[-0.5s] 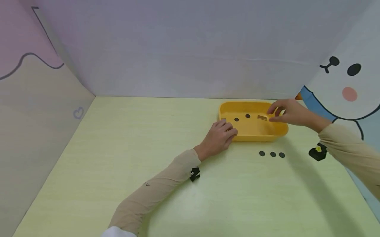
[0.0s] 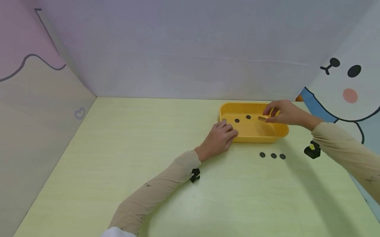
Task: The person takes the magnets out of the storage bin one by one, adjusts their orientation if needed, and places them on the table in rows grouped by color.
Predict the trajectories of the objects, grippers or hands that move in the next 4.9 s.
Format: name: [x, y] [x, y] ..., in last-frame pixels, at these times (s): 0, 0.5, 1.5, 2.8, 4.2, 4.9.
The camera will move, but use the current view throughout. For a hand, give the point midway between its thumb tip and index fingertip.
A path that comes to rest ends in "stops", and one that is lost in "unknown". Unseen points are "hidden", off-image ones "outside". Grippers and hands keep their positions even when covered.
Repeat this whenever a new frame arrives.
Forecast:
right hand: [264, 119] [258, 120] [245, 119] [236, 120] [232, 123] [233, 124]

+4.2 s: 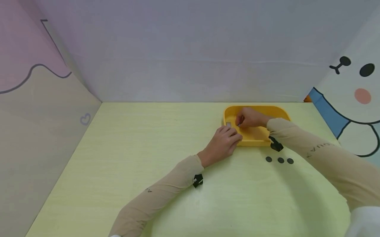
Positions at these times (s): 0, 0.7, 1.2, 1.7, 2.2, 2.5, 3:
black round magnet: [240, 125] [241, 127] [246, 124] [251, 123] [260, 125] [266, 127] [275, 130]
right hand: [237, 126] [237, 127] [244, 125] [249, 124] [257, 127] [264, 130] [272, 132]

